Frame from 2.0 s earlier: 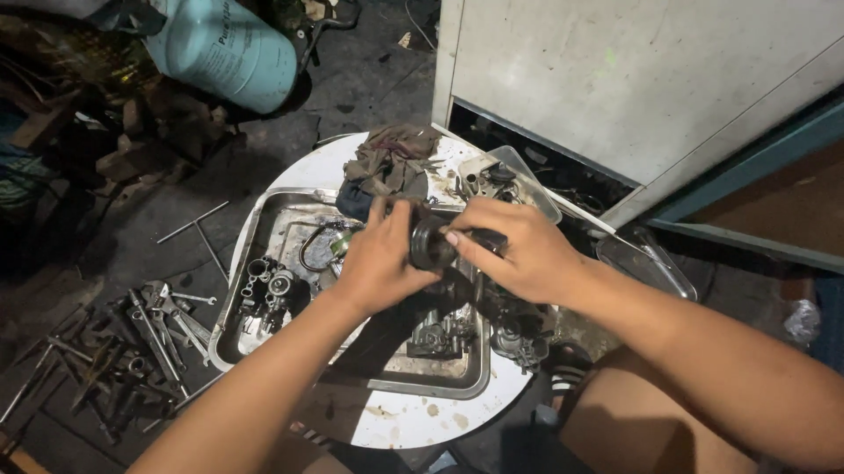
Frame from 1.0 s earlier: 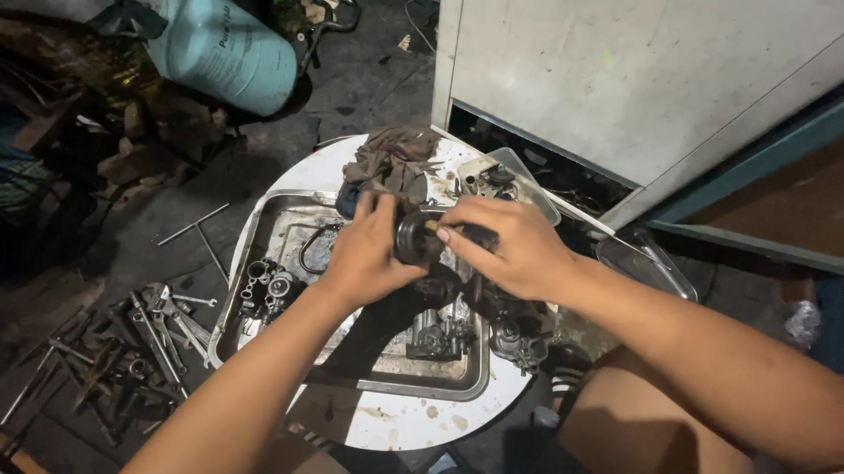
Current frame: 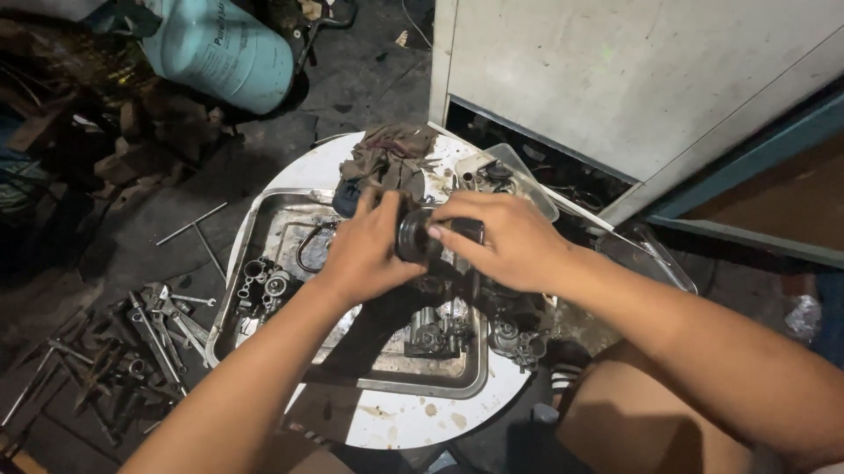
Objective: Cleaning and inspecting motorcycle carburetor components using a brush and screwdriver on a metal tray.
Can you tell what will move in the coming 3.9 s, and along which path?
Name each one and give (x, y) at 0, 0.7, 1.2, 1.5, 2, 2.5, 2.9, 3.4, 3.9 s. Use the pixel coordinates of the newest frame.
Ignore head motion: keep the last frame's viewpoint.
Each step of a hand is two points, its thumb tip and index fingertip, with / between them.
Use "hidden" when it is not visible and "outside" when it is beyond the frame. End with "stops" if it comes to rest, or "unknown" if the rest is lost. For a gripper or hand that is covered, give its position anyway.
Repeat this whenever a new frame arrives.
paintbrush with black-tipped handle: (446, 228) (490, 192) (484, 199) (470, 217) (464, 213) (475, 211) (475, 215) (468, 218) (465, 221)
right hand: (439, 229)/(431, 226) (509, 164)/(506, 173) (495, 182)/(492, 183) (473, 192)/(473, 210) (477, 184)/(476, 195) (484, 202)/(488, 199) (474, 206)/(474, 204) (461, 211)/(459, 208) (465, 213)/(462, 205)

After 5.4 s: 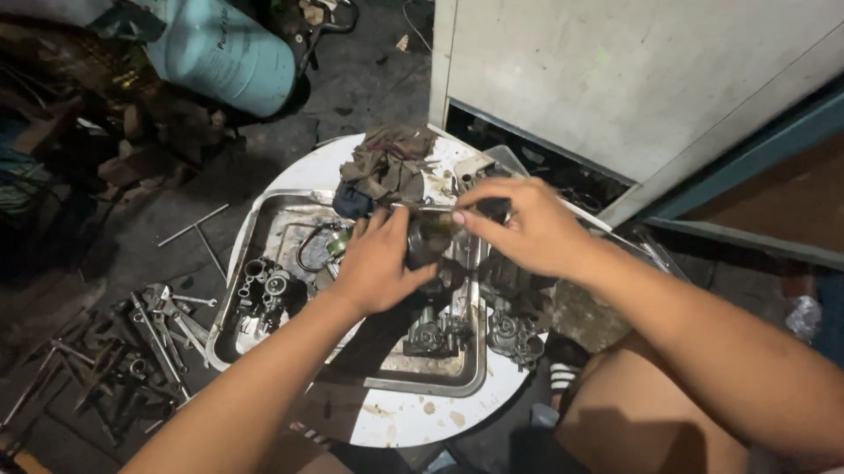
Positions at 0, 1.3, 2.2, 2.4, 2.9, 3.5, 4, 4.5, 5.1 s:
black round rubber intake boot: (425, 240) (420, 234) (422, 233) (423, 234) (429, 239) (455, 237) (452, 244) (452, 244) hidden
paintbrush with black-tipped handle: (459, 219) (486, 200) (486, 183) (485, 185) (505, 168) (520, 156) (516, 160) (426, 228) (393, 242)
silver carburetor with green cap and hose: (336, 253) (336, 253) (336, 253) (336, 253) (336, 253) (336, 253) (336, 253) (351, 265) (342, 268)
left hand: (438, 272)/(409, 231) (416, 264)/(417, 207) (437, 262)/(419, 214) (435, 262)/(415, 219) (442, 261)/(422, 222) (462, 265)/(444, 224) (425, 263)/(409, 210) (322, 306)/(320, 245) (346, 312)/(332, 243)
right hand: (462, 216)/(450, 207) (489, 194)/(489, 187) (507, 148)/(504, 157) (501, 153)/(499, 165) (514, 143)/(515, 153) (536, 129)/(534, 136) (540, 125)/(533, 136) (436, 214)/(432, 205) (402, 237)/(399, 231)

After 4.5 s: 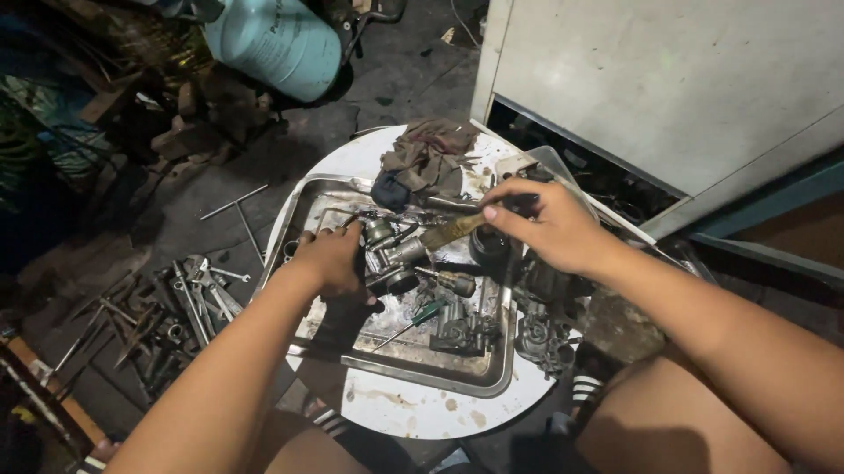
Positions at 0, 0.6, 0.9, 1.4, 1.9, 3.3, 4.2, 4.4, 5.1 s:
paintbrush with black-tipped handle: (471, 222) (435, 233) (421, 235) (441, 237) (438, 233) (412, 253) (404, 287) (406, 280) (431, 259)
left hand: (356, 291)/(358, 230) (378, 299)/(370, 229) (374, 295)/(366, 233) (388, 304)/(383, 240) (374, 322)/(379, 234) (379, 294)/(372, 227) (376, 295)/(370, 230) stops
right hand: (482, 209)/(478, 199) (445, 229)/(441, 223) (437, 244)/(429, 238) (459, 227)/(451, 229) (445, 230)/(437, 228) (413, 263)/(403, 257) (414, 307)/(409, 300) (427, 291)/(410, 280) (437, 270)/(430, 262)

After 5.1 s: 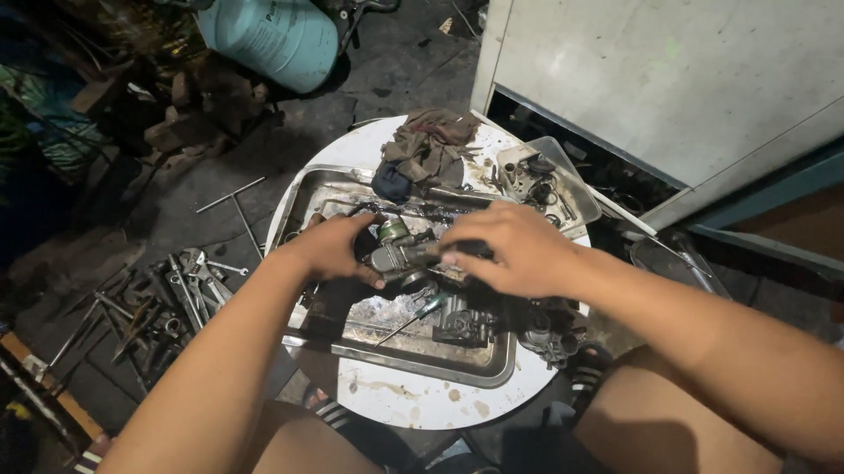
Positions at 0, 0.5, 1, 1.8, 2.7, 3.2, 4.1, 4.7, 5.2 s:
paintbrush with black-tipped handle: (440, 249) (484, 209) (493, 213) (449, 261) (397, 252) (409, 251) (429, 257) stops
silver carburetor with green cap and hose: (400, 252) (410, 258) (416, 256) (363, 190) (362, 202) (360, 205) (411, 225) (437, 220) (446, 224)
small throttle slide with needle: hidden hidden hidden hidden hidden hidden (506, 222) (516, 206) (505, 211)
left hand: (381, 290)/(371, 224) (405, 311)/(390, 214) (399, 297)/(411, 234) (394, 214)/(341, 180) (375, 243)/(339, 183) (375, 250)/(336, 185) (407, 270)/(397, 203) (414, 260)/(428, 201) (443, 258)/(443, 199)
right hand: (446, 260)/(439, 253) (495, 205)/(486, 199) (504, 204)/(498, 201) (460, 291)/(446, 274) (449, 286)/(420, 285) (450, 291)/(424, 284) (524, 211)/(498, 215) (527, 199)/(512, 193) (511, 203)/(498, 196)

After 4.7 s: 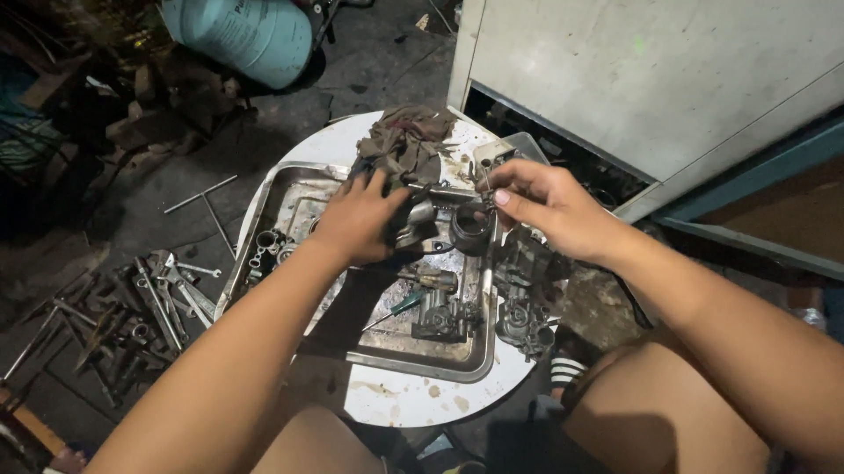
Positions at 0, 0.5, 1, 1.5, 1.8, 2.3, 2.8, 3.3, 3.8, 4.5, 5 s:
dark carburetor body with open bores: (270, 250) (270, 250) (270, 250) (270, 250) (270, 250) (266, 264) (283, 258) (325, 260) (331, 253) (316, 261) (318, 266)
small throttle slide with needle: (487, 200) (479, 205) (462, 199) (462, 214) (457, 217) (451, 218) (453, 216) (443, 230) (422, 245) (424, 250) (397, 275)
left hand: (388, 257)/(402, 197) (418, 255)/(417, 195) (373, 246)/(373, 171) (252, 314)/(250, 231) (257, 309)/(247, 252) (259, 276)/(248, 252) (259, 260)/(262, 237) (302, 263)/(320, 228) (331, 258)/(317, 236) (309, 292)/(307, 228) (323, 302)/(322, 236)
right hand: (498, 193)/(483, 187) (482, 197)/(469, 190) (473, 194)/(455, 188) (473, 210)/(457, 202) (467, 215)/(454, 207) (459, 216)/(448, 207) (465, 214)/(454, 203) (450, 230)/(439, 219) (427, 257)/(422, 251) (431, 260)/(426, 252) (389, 314)/(379, 297)

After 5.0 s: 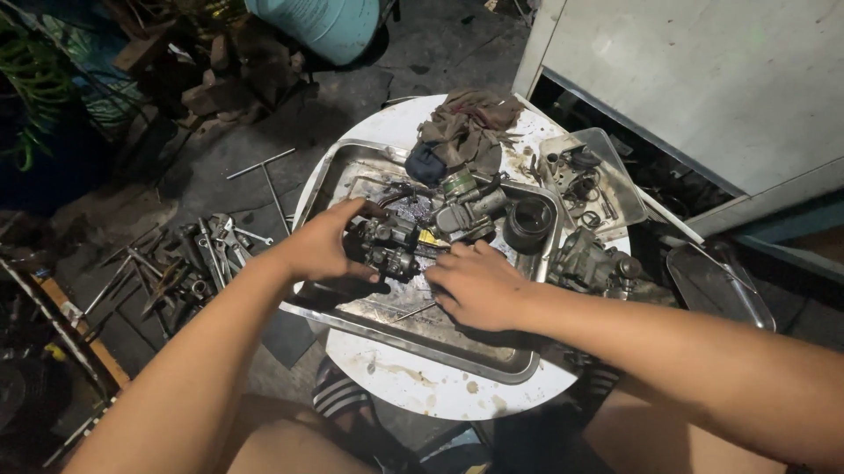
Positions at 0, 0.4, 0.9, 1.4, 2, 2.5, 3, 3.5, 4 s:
dark carburetor body with open bores: (388, 246) (390, 247) (372, 247) (362, 239) (361, 243) (370, 261) (376, 263) (394, 270) (384, 261)
small throttle slide with needle: (453, 263) (431, 278) stops
long screwdriver with worn pale handle: (425, 257) (425, 257) (452, 261) (456, 263) (495, 231) (596, 184) (608, 190) (574, 219) (578, 244)
left hand: (380, 281)/(384, 216) (371, 275)/(386, 217) (352, 277)/(365, 215) (348, 268)/(351, 212) (349, 271)/(351, 215) (372, 297)/(358, 243) (372, 297)/(361, 241) (377, 306)/(378, 248) (369, 295)/(363, 233)
right hand: (443, 302)/(433, 283) (471, 254)/(457, 239) (483, 274)/(484, 277) (479, 274)/(484, 271) (478, 252)/(489, 230) (568, 192)/(570, 180) (563, 198)/(571, 189) (546, 234)/(542, 222) (597, 294)/(562, 253)

